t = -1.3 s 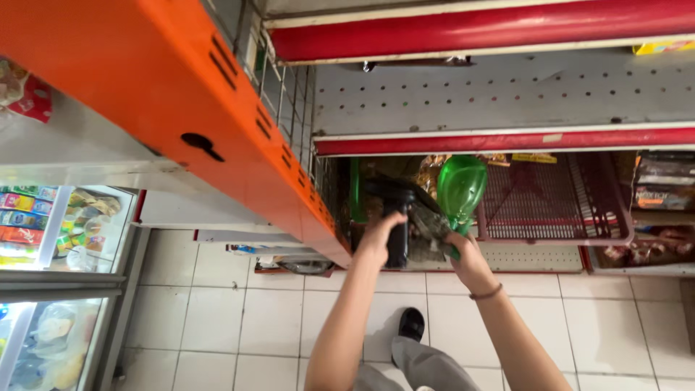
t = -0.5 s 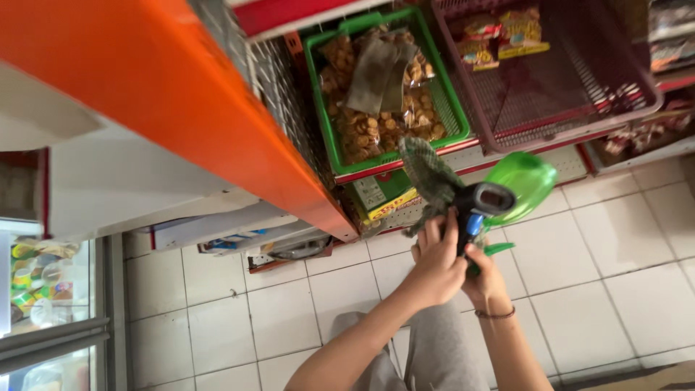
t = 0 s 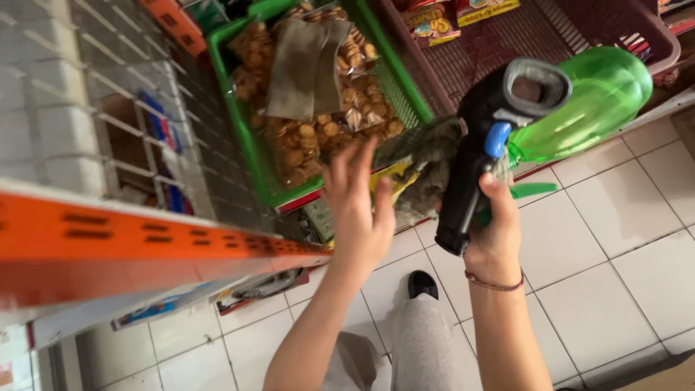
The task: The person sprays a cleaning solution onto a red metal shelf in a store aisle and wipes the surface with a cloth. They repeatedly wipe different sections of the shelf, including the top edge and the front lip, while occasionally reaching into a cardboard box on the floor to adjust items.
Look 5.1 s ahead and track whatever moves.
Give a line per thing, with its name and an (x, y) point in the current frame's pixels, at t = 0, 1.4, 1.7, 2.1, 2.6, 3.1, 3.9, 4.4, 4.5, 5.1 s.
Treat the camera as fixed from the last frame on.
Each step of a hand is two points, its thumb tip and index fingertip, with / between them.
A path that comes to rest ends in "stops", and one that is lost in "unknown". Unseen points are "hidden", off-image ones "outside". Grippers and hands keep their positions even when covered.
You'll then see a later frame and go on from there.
green spray bottle: (570, 111) (548, 73) (559, 116) (375, 347) outside outside outside outside outside outside
black barcode scanner: (486, 136) (456, 79) (450, 139) (236, 369) outside outside outside outside outside outside
olive-brown cloth: (306, 68) (422, 131) (418, 200) outside outside outside outside outside outside outside
gray-green checked rag: (426, 168) hidden hidden hidden outside outside outside outside outside outside
left hand: (386, 178)/(375, 140) (414, 191)/(376, 150) (410, 322)/(359, 266) outside unknown
right hand: (487, 175)/(475, 154) (460, 137)/(442, 126) (469, 207)/(440, 200) outside outside outside outside outside outside outside

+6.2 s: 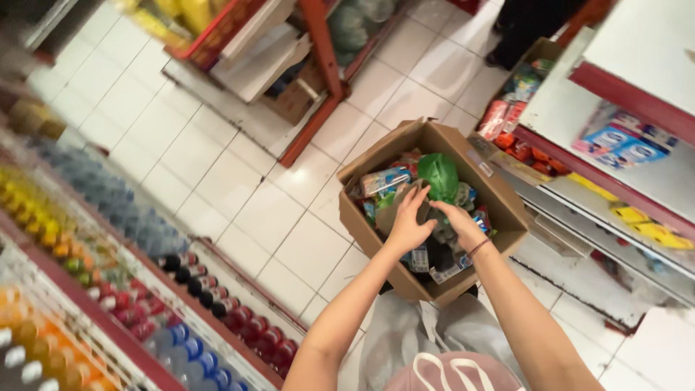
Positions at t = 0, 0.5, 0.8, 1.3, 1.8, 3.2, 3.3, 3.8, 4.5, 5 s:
green spray bottle: (439, 179) (454, 190) (504, 205) (656, 202) outside outside outside outside outside hidden
gray-green checked rag: (443, 230) (498, 208) stops
left hand: (435, 223)/(428, 185) (451, 233)/(474, 203) (509, 225)/(521, 182) (659, 166)/(660, 105) outside outside outside outside outside unknown
right hand: (435, 202)/(430, 204) (461, 223)/(453, 231) (522, 199)/(508, 236) outside outside outside outside outside outside unknown

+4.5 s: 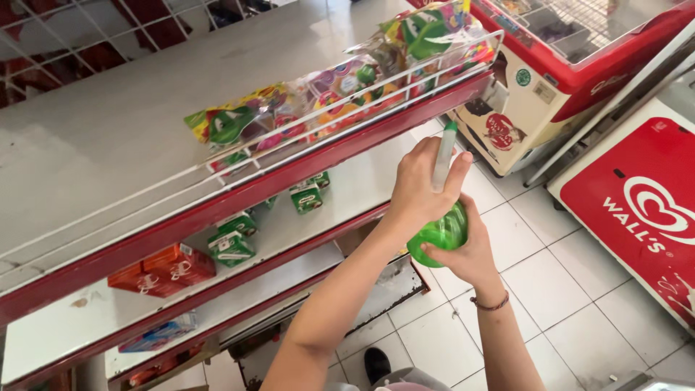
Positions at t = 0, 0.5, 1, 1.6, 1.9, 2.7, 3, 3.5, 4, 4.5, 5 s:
green spray bottle: (440, 223) (491, 117) (399, 120) (63, 279) outside outside outside outside outside (248, 370) (357, 310)
left hand: (470, 155)/(453, 155) outside outside (26, 74)/(46, 97) outside outside outside outside (142, 369)/(143, 363) (250, 323)/(246, 319) (362, 268)/(356, 267)
right hand: (423, 247)/(447, 193) (448, 164)/(502, 74) (383, 161)/(419, 47) (166, 276)/(150, 136) (5, 356)/outside outside outside outside outside/(187, 370) (269, 390)/(275, 333) (362, 336)/(367, 288)

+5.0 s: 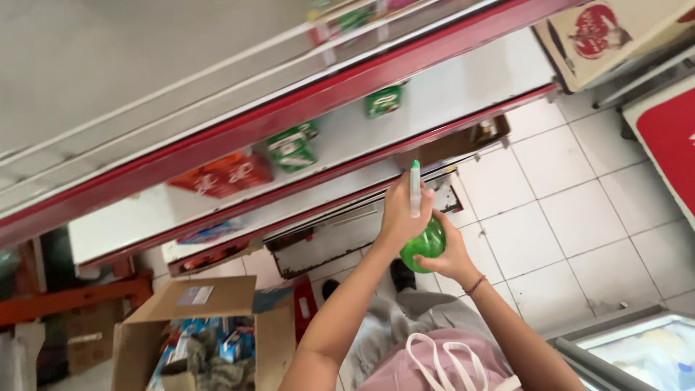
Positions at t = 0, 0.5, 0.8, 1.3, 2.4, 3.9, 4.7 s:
green spray bottle: (421, 235) (486, 208) (499, 208) (437, 232) outside outside outside
olive-brown cloth: outside outside outside outside outside (161, 356) (137, 343)
left hand: (429, 190)/(422, 189) (509, 159)/(495, 159) (537, 158)/(519, 153) (443, 190)/(428, 180) outside outside outside/(54, 369)
right hand: (416, 257)/(425, 210) (473, 229)/(491, 181) (486, 225)/(504, 182) (435, 253)/(435, 202) outside/(154, 363) (147, 368)/(142, 360) (123, 359)/(119, 335)

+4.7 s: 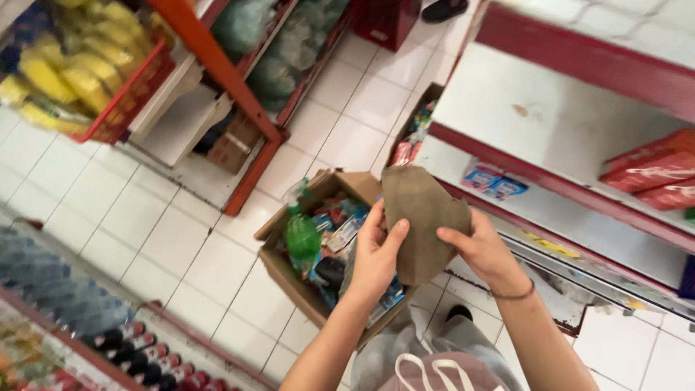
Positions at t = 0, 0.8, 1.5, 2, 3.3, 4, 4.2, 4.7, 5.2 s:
olive-brown cloth: (424, 220) (610, 109) outside (545, 73) outside outside outside outside outside
left hand: (407, 221)/(398, 189) (592, 159)/(663, 119) outside (553, 99)/(605, 75) outside outside outside outside outside
right hand: (440, 230)/(432, 205) outside outside (690, 200)/outside outside outside outside outside outside

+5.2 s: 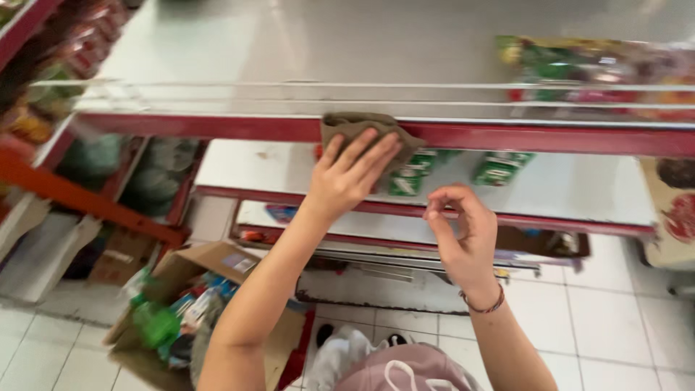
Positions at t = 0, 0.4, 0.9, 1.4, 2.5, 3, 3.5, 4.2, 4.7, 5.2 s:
olive-brown cloth: (367, 137) (151, 138) (184, 128) (125, 145) (213, 144) (372, 148) (601, 149) outside outside outside
left hand: (377, 161)/(394, 141) (171, 165)/(160, 123) (192, 157)/(183, 118) (142, 168)/(126, 130) (233, 153)/(217, 125) (392, 158)/(391, 131) (626, 166)/(646, 139) outside outside outside
right hand: (431, 211)/(432, 200) (268, 190)/(261, 177) (287, 173)/(280, 143) (291, 176)/(272, 154) (296, 170)/(282, 147) (434, 205)/(447, 187) (623, 251)/(668, 240) outside outside (691, 279)/outside

